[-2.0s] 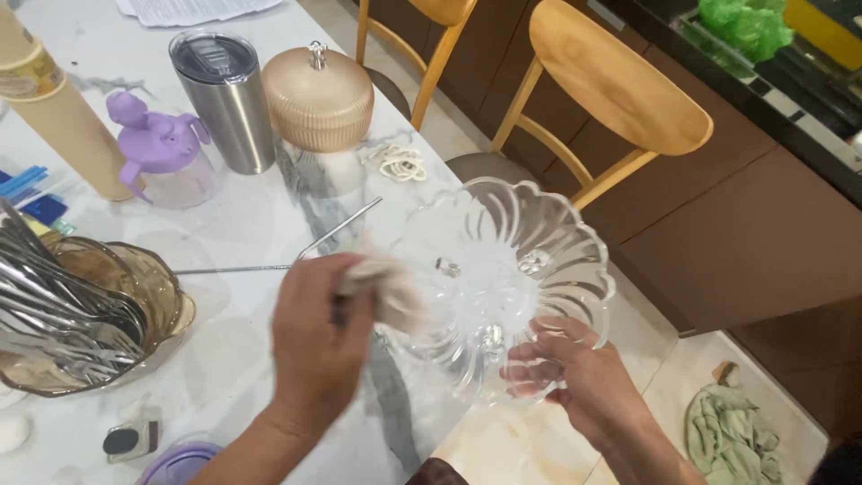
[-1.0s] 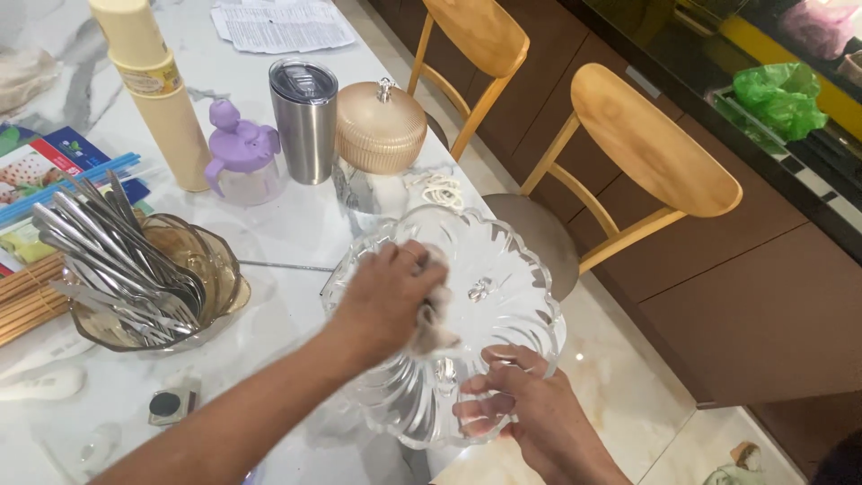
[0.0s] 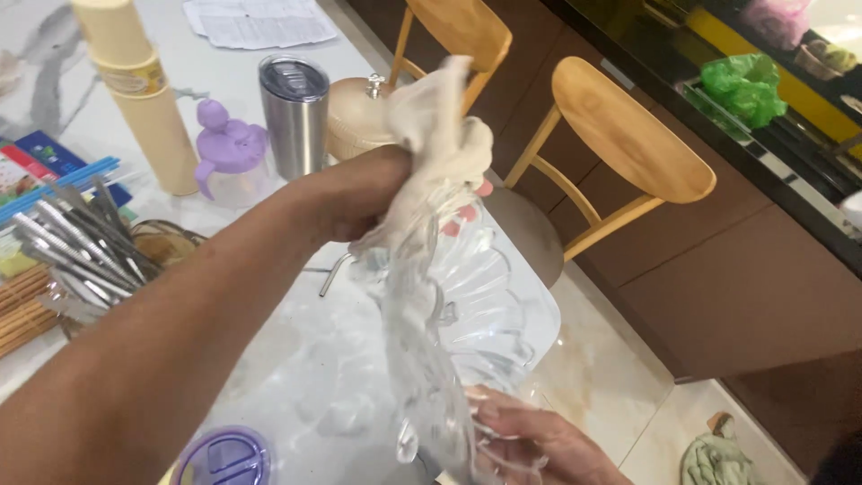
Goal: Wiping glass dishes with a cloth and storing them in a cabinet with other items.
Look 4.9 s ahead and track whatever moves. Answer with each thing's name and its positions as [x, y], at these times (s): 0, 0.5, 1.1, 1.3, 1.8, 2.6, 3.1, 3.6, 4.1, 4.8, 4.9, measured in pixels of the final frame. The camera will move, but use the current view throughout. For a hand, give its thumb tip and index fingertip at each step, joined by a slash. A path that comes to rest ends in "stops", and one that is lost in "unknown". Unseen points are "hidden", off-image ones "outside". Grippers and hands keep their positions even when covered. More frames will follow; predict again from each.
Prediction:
clear scalloped glass bowl: [428, 330] [444, 287] [433, 338] [470, 364] [597, 421] outside outside outside outside outside outside
beige wiping cloth: [434, 155] [452, 265] [378, 351] [340, 355] [343, 344] hidden hidden hidden hidden hidden hidden
left hand: [462, 166]/[476, 187] [442, 266]/[449, 262] [366, 360]/[352, 305] [328, 318]/[328, 299] [316, 351]/[301, 341] outside outside outside outside outside outside
right hand: [488, 413]/[467, 398] [477, 365]/[454, 349] [491, 382]/[470, 372] [528, 410]/[505, 401] [671, 476]/[641, 464] outside outside outside outside outside outside

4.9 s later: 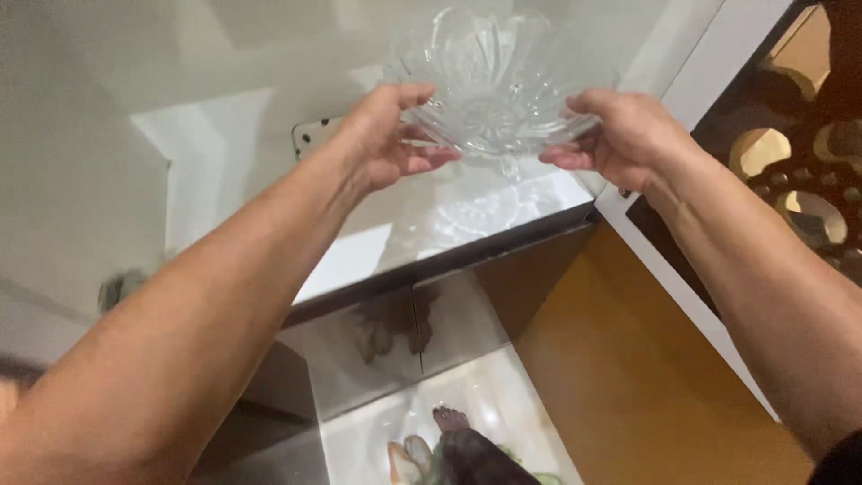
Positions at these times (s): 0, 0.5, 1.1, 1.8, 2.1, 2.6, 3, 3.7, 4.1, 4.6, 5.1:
clear scalloped glass bowl: [496, 88] [497, 48] [484, 64] [481, 75] [481, 79] [484, 77] [484, 77] hidden hidden hidden hidden
left hand: [428, 90]/[435, 105] [442, 48]/[445, 60] [435, 66]/[436, 78] [435, 76]/[436, 92] [437, 78]/[433, 91] [406, 98]/[407, 110] [381, 374]/[384, 368] outside outside outside unknown
right hand: [576, 101]/[563, 118] [564, 52]/[550, 73] [535, 68]/[527, 89] [532, 75]/[525, 96] [531, 72]/[531, 96] [543, 73]/[540, 93] [488, 223]/[479, 228] outside outside outside unknown

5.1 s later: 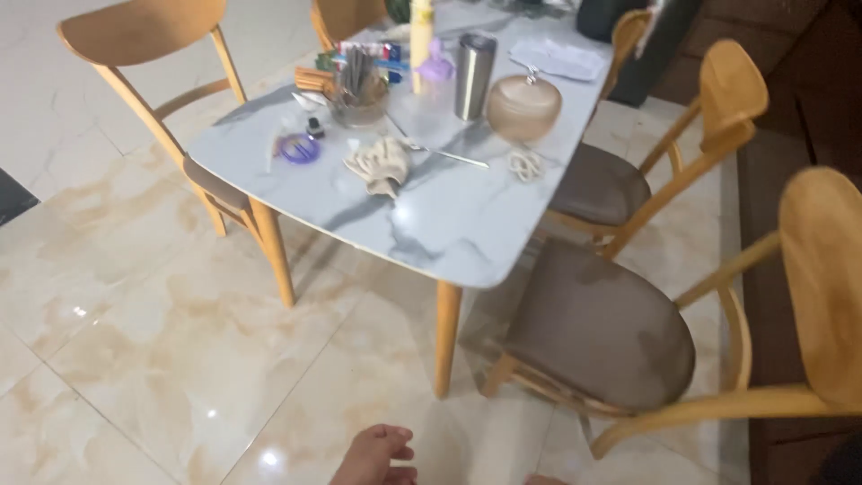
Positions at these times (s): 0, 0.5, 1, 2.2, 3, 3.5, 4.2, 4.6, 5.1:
beige wiping cloth: [379, 166] [379, 166] [379, 166] hidden outside outside outside [445, 33] outside
amber ribbed lid with metal knob: [525, 94] [525, 94] [525, 94] [409, 151] [373, 84] [454, 32] [447, 49] [397, 60] [434, 118]
left hand: [403, 433]/[405, 437] [316, 385]/[319, 390] [287, 243]/[291, 255] [337, 56]/[365, 71] outside/[330, 13] outside outside [338, 12]/[343, 15] [389, 52]/[392, 63]

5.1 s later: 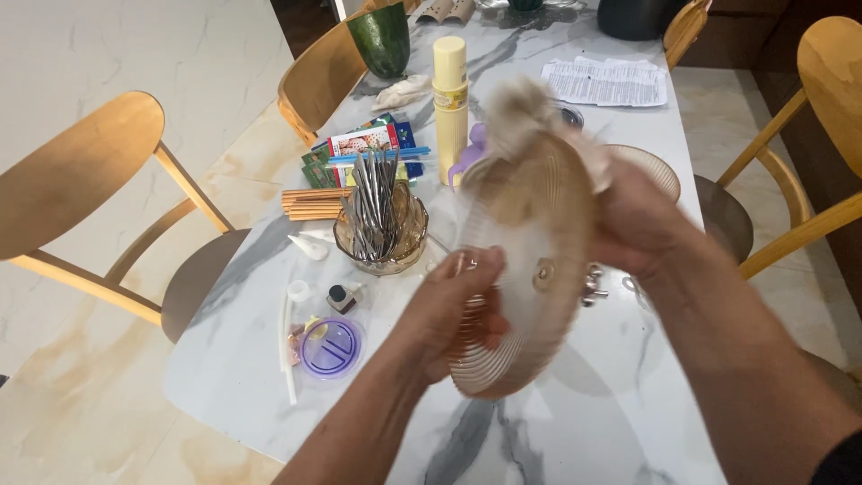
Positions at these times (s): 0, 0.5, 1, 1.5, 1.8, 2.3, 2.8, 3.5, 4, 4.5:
beige wiping cloth: [532, 135] [512, 271] [546, 162] [499, 278] [536, 326] [601, 288] [507, 250] [558, 239] [532, 226] [503, 378]
amber ribbed lid with metal knob: [523, 265] [458, 179] [512, 263] [486, 258] [525, 277] [446, 281] [488, 330] [497, 225] [551, 101] [457, 180]
left hand: [493, 258]/[491, 261] [419, 200]/[427, 202] [458, 243]/[450, 252] [471, 246]/[494, 266] [491, 257]/[480, 264] [390, 266]/[384, 246] [472, 248]/[485, 246] [466, 194]/[455, 142] [478, 122]/[468, 74] [409, 202]/[397, 189]
right hand: [558, 136]/[514, 140] [536, 245]/[494, 222] [583, 151]/[530, 143] [509, 261]/[479, 261] [541, 302]/[507, 292] [620, 293]/[587, 288] [509, 255]/[505, 236] [548, 236]/[537, 230] [524, 208]/[489, 209] [499, 383]/[519, 359]

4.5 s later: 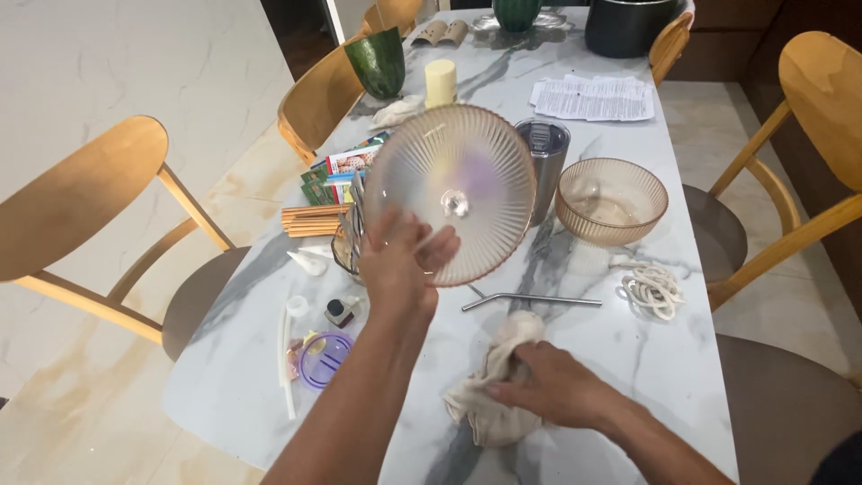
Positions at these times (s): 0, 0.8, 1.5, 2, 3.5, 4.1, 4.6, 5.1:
beige wiping cloth: [498, 384] [513, 409] [470, 371] [473, 346] [579, 240] [584, 273] [581, 333] [566, 354]
amber ribbed lid with metal knob: [451, 195] [525, 301] [402, 457] [468, 345] [374, 377] [395, 358] [383, 362] [386, 375]
amber ribbed bowl: [610, 201] [610, 201] [610, 201] [610, 201] [602, 193] [610, 210] [593, 226] [542, 212]
left hand: [405, 216]/[394, 205] [497, 265]/[539, 262] [337, 428]/[355, 432] [411, 357]/[446, 350] [411, 421]/[409, 406] [397, 436]/[415, 432] [391, 436]/[398, 414] [416, 397]/[384, 323]
right hand: [495, 390]/[515, 367] [554, 250]/[560, 267] [500, 417]/[492, 363] [491, 345]/[458, 350] [614, 195]/[587, 214] [607, 248]/[590, 254] [599, 285]/[579, 299] [575, 279]/[553, 298]

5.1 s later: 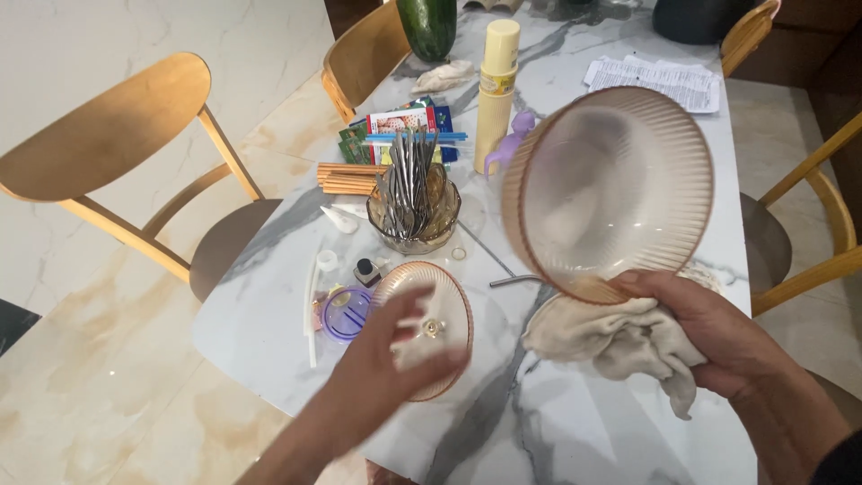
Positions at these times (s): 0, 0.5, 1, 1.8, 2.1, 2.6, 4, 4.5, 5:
beige wiping cloth: [617, 344] [673, 370] [552, 278] [593, 226] [685, 37] [609, 47] [573, 62] [642, 121] [700, 226]
amber ribbed bowl: [609, 195] [542, 237] [594, 236] [599, 123] [670, 108] [610, 129] [654, 170] [542, 136] [558, 200]
left hand: [456, 365]/[427, 290] [485, 204]/[469, 194] [549, 189]/[527, 162] [569, 117]/[526, 50] [617, 82]/[573, 22] [590, 15]/outside [599, 237]/[623, 227] [577, 197]/[601, 195] [590, 212]/[650, 226]
right hand: [630, 269]/[601, 287] [660, 275]/[631, 311] [555, 300]/[553, 236] [609, 212]/[586, 205] [624, 64]/[642, 5] [678, 53]/[671, 40] [776, 68]/[706, 75] [630, 186]/[625, 121] [616, 83]/[575, 87]

